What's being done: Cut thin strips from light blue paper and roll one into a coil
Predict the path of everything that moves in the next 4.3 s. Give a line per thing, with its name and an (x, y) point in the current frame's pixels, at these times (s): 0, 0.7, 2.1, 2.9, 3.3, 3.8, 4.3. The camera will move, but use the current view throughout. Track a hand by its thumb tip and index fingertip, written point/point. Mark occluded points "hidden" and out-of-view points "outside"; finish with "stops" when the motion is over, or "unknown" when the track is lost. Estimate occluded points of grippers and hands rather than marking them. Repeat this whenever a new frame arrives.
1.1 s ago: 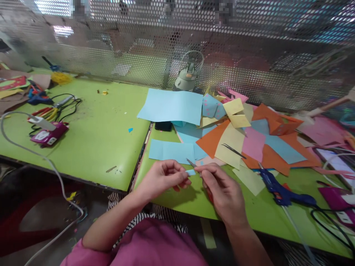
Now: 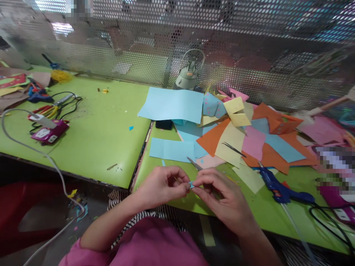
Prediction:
small light blue paper strip: (191, 185) (193, 186) (193, 178) (190, 178) (190, 182) (181, 164) (176, 163)
scissors with red and yellow handles: (199, 168) (199, 168) (199, 168) (199, 168) (199, 168) (199, 168) (218, 180)
left hand: (192, 187)/(188, 186) (187, 190)/(190, 188) (192, 182)/(190, 180) (189, 178)/(186, 178) (190, 182)/(186, 183) (184, 163)/(178, 167) (181, 161)/(174, 164)
right hand: (193, 185)/(193, 187) (194, 184)/(197, 186) (195, 177)/(197, 184) (191, 179)/(191, 184) (191, 180)/(192, 188) (223, 193)/(219, 178) (223, 201)/(220, 186)

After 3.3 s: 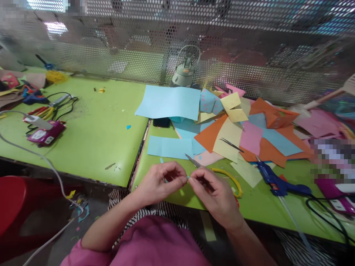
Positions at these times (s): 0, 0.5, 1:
small light blue paper strip: (188, 178) (179, 160) (174, 160)
scissors with red and yellow handles: (199, 166) (199, 166) (215, 175)
left hand: (188, 178)/(184, 180) (182, 160)/(176, 164) (178, 158)/(172, 161)
right hand: (189, 177)/(190, 184) (222, 188)/(217, 174) (222, 196)/(219, 182)

